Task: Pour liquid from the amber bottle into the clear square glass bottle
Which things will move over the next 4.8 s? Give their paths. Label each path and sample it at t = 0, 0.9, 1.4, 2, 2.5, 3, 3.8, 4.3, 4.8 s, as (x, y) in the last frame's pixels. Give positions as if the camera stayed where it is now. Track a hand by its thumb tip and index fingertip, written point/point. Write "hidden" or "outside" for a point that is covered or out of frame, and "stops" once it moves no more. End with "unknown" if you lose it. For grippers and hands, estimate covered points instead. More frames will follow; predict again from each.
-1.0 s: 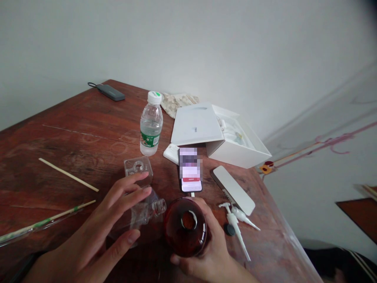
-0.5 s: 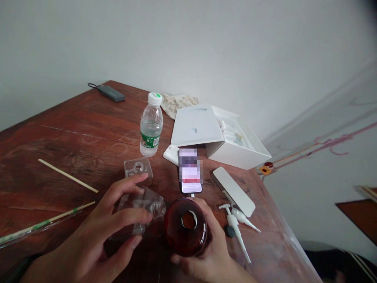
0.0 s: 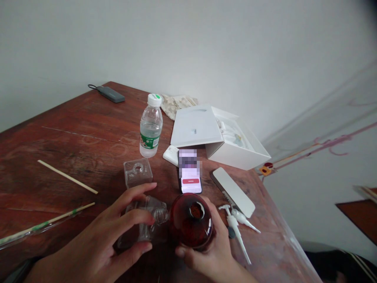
amber round bottle: (191, 221) (191, 222) (191, 222) (189, 223) (188, 221) (187, 221) (185, 221) (181, 223) (182, 223)
clear square glass bottle: (144, 219) (145, 221) (144, 222) (140, 213) (141, 211) (141, 211) (140, 208) stops
left hand: (138, 232)/(149, 224) (137, 237)/(153, 189) (136, 238)/(150, 199) (134, 223)/(141, 188) (131, 221)/(142, 189) (132, 222)/(144, 188) (131, 218)/(143, 185) stops
right hand: (179, 250)/(188, 202) (177, 252)/(189, 202) (178, 252)/(191, 202) (175, 254)/(188, 202) (176, 252)/(187, 202) (174, 253)/(187, 201) (174, 253)/(185, 201) (172, 260)/(182, 204) (171, 259)/(181, 203)

